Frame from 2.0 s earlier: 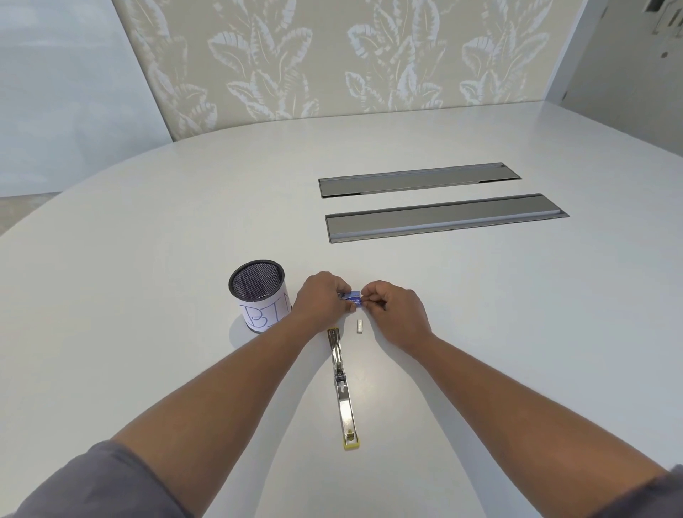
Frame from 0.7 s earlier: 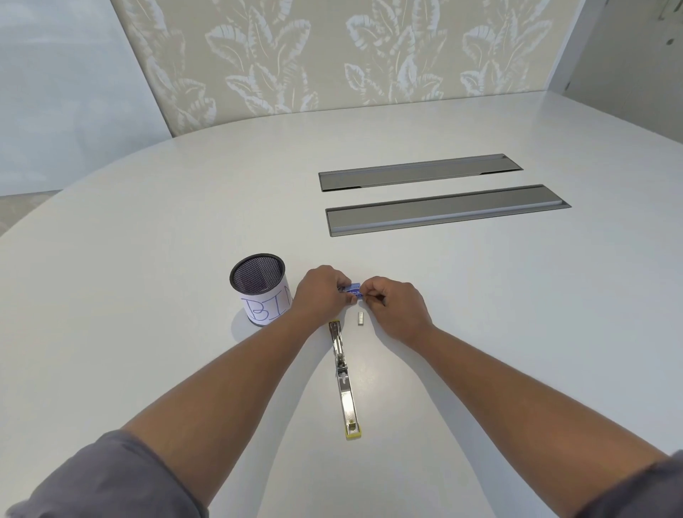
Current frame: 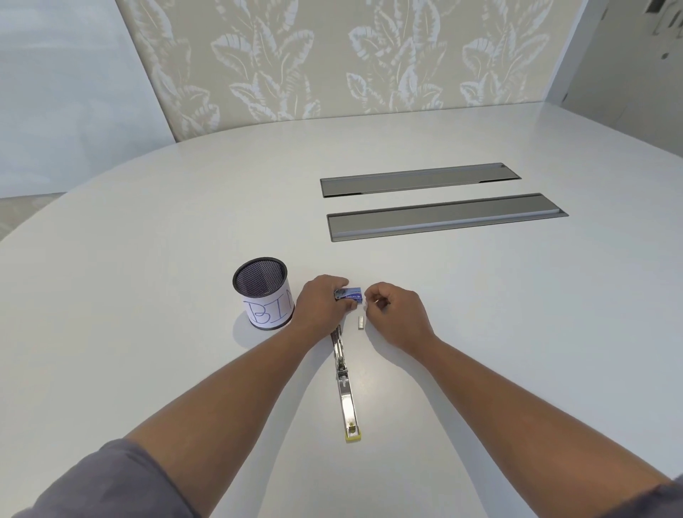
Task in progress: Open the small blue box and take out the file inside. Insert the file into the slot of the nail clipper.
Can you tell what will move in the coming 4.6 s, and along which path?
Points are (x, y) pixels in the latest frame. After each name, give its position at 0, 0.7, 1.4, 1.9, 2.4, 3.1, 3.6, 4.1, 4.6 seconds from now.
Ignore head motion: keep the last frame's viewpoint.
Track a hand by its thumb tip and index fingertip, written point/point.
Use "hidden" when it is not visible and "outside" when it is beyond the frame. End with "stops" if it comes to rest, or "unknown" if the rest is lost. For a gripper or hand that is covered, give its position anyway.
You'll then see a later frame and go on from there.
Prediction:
small silver strip of staples: (362, 323) (353, 324) (342, 326) hidden hidden hidden hidden hidden hidden
left hand: (354, 304)/(345, 289) (330, 315)/(331, 295) (343, 330)/(339, 325) (335, 339)/(334, 335) (337, 344)/(336, 341) (338, 353)/(327, 327) (332, 345)/(330, 331) (330, 337)/(330, 332) (335, 339)/(332, 335)
right hand: (372, 308)/(366, 303) (363, 334)/(359, 327) (347, 339)/(344, 330) (337, 368)/(339, 361) (341, 367)/(335, 363) (344, 367)/(340, 358) (343, 367)/(341, 359) (342, 368)/(340, 355) (347, 358)/(342, 357)

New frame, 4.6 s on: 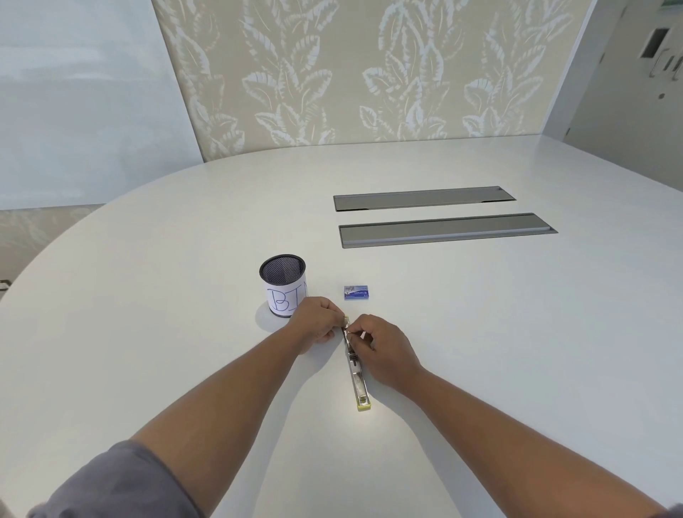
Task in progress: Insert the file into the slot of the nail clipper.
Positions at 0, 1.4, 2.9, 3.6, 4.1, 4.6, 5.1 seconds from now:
right hand: (354, 339)/(350, 338) (345, 341)/(349, 333) (352, 339)/(350, 337) (350, 346)/(354, 350) (348, 349)/(348, 340) (348, 348)/(352, 323) (347, 353)/(346, 320)

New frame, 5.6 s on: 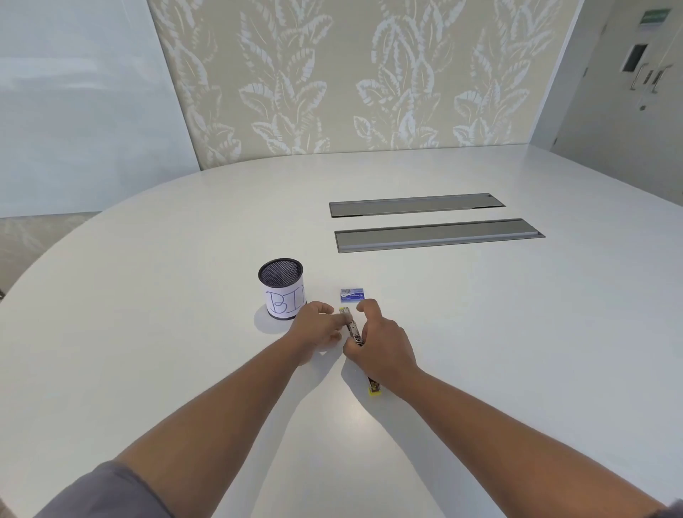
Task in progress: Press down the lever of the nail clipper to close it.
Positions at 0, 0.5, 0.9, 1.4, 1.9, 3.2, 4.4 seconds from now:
metal stapler with yellow tips: (359, 346) (352, 333) (347, 321) (348, 315) (348, 311) (345, 331) (348, 342)
left hand: (352, 317)/(337, 315) (345, 310)/(346, 303) (339, 305)/(335, 295) (348, 314)/(341, 300) (351, 305)/(353, 288) (334, 313)/(330, 326) (339, 322)/(329, 329)
right hand: (353, 340)/(359, 312) (343, 335)/(354, 311) (356, 309)/(353, 315) (345, 310)/(351, 313) (345, 310)/(354, 300) (337, 337)/(364, 339) (339, 347)/(365, 351)

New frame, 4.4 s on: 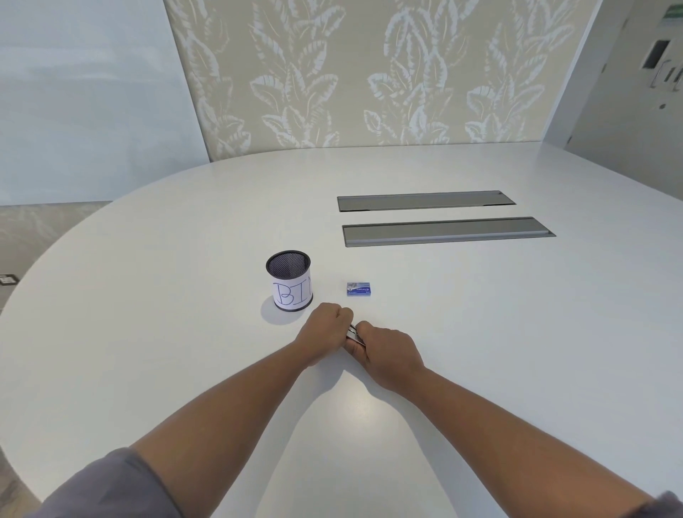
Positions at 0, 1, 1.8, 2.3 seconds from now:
left hand: (345, 315)/(335, 322) (347, 299)/(338, 328) (338, 350)/(342, 328) (338, 351)/(340, 325)
right hand: (344, 340)/(370, 345) (347, 337)/(365, 333) (349, 336)/(357, 330) (354, 337)/(356, 328)

